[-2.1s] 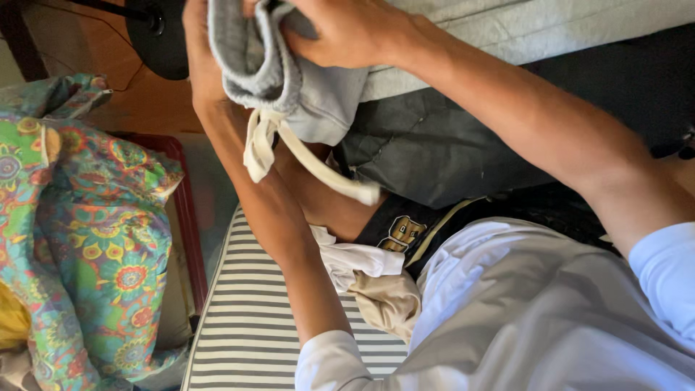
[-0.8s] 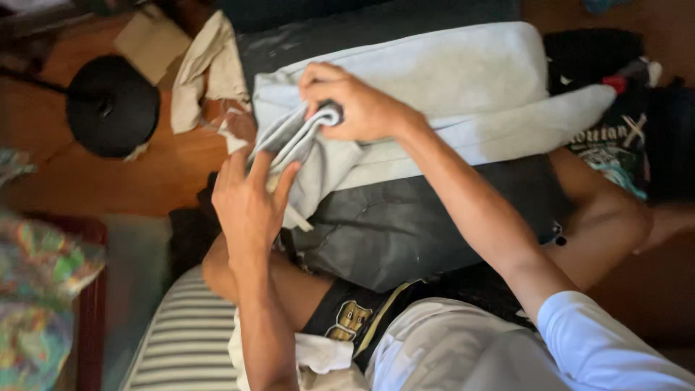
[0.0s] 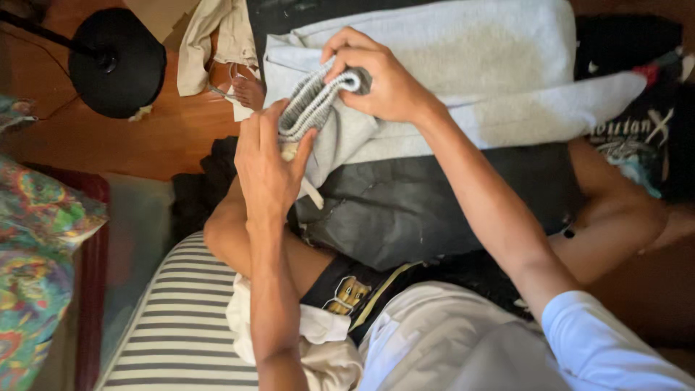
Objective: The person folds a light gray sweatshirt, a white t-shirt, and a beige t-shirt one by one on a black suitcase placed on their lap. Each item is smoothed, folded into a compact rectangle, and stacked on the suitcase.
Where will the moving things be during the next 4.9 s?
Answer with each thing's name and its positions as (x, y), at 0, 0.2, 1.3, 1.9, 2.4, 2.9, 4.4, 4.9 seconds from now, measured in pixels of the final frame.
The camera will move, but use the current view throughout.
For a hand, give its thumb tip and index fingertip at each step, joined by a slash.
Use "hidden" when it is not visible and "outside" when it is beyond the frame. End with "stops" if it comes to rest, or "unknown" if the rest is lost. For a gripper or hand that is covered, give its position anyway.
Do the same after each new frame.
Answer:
light gray sweatpants: (434, 78) (443, 82) (384, 77) (341, 92) (376, 91) (369, 99) (347, 105) (421, 75)
left hand: (312, 130)/(281, 99) (312, 132)/(284, 106) (177, 102)/(148, 107) (124, 120)/(117, 126) (183, 128)/(198, 135) (170, 147)/(181, 152) (126, 129)/(121, 122) (308, 64)/(253, 6)
right hand: (339, 94)/(331, 81) (339, 94)/(331, 84) (278, 66)/(279, 51) (257, 119)/(239, 89) (265, 123)/(253, 82) (265, 131)/(254, 96) (259, 126)/(248, 102) (350, 42)/(334, 42)

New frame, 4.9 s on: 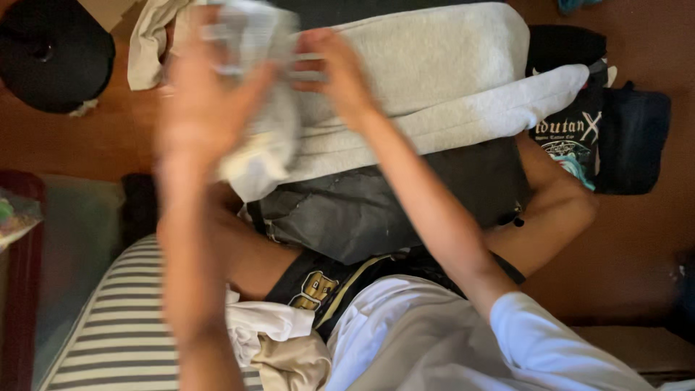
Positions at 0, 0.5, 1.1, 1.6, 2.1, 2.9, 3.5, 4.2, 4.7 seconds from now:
light gray sweatpants: (386, 87) (380, 103) (363, 99) (371, 104) (367, 130) (384, 128) (389, 126) (397, 115) (392, 121)
left hand: (268, 69)/(208, 6) (324, 124)/(312, 89) (344, 164)/(328, 102) (299, 165)/(276, 121) (201, 179)/(199, 159) (366, 161)/(327, 143) (448, 162)/(442, 146) (397, 165)/(372, 95) (335, 147)/(285, 119)
right hand: (317, 46)/(302, 45) (351, 97)/(390, 30) (346, 116)/(347, 91) (353, 115)/(354, 94) (323, 143)/(322, 117) (432, 124)/(440, 114) (459, 111)/(452, 103) (403, 123)/(418, 79) (394, 131)/(401, 93)

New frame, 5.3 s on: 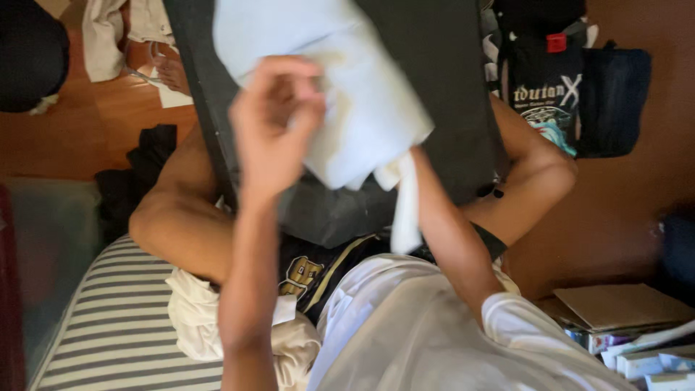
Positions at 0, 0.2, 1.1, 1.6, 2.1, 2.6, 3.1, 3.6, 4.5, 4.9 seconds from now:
light gray sweatpants: (331, 87) (365, 66) (362, 53) (369, 61) (365, 71) (348, 50) (370, 75) (401, 56) (593, 75) (575, 97)
left hand: (321, 103)/(314, 81) (388, 94)/(382, 75) (364, 68)/(332, 37) unknown
right hand: (389, 80)/(375, 54) (542, 71)/(510, 27) (398, 54)/outside (425, 46)/(453, 37) (426, 61)/(453, 50) (398, 48)/(419, 5) (417, 65)/(459, 47) (463, 58)/(481, 35) (629, 108)/(622, 109) (588, 131)/(609, 141)

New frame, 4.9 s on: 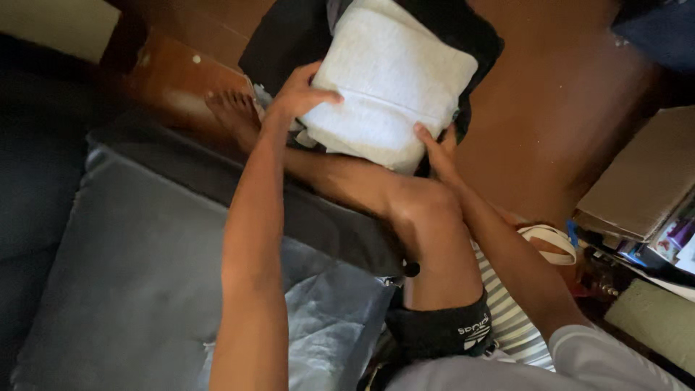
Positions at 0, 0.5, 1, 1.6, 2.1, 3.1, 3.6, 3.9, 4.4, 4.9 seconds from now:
light gray sweatpants: (389, 87) (391, 87) (367, 87) (366, 107) stops
white t-shirt: outside outside outside outside outside outside (223, 352) (134, 362) (161, 322) (177, 374)
left hand: (340, 103)/(332, 58) (371, 132)/(377, 75) (356, 101)/(349, 54) (165, 271)/(120, 270) outside outside (196, 390)/(180, 377) outside (161, 342)/(135, 328) outside
right hand: (418, 124)/(451, 104) (387, 148)/(411, 99) (377, 120)/(396, 74) (188, 241)/(156, 211) (150, 386)/(113, 376) outside (238, 190)/(226, 176) (270, 84)/(279, 78) (222, 195)/(200, 182) (287, 256)/(286, 258)

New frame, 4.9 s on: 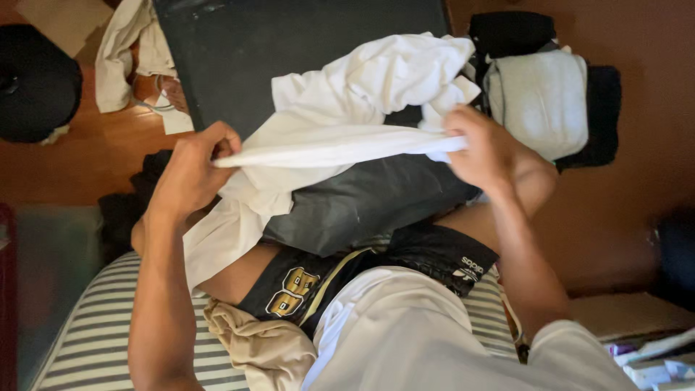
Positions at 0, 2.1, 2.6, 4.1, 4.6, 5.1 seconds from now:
white t-shirt: (331, 130) (274, 10) (333, 105) (328, 93) (334, 83) (331, 80)
left hand: (241, 163)/(236, 149) (211, 139)/(208, 96) (393, 198)/(401, 183) outside outside (242, 163)/(239, 143)
right hand: (449, 140)/(454, 138) outside (476, 82)/(478, 60) unknown

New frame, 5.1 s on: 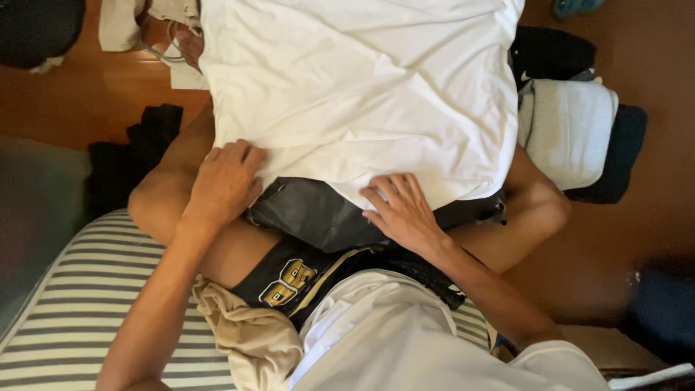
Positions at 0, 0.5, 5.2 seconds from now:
white t-shirt: (358, 92) (358, 121) (382, 99)
left hand: (259, 183)/(258, 162) (246, 188)/(244, 184) unknown
right hand: (371, 215)/(367, 196) (422, 275)/(425, 272) outside

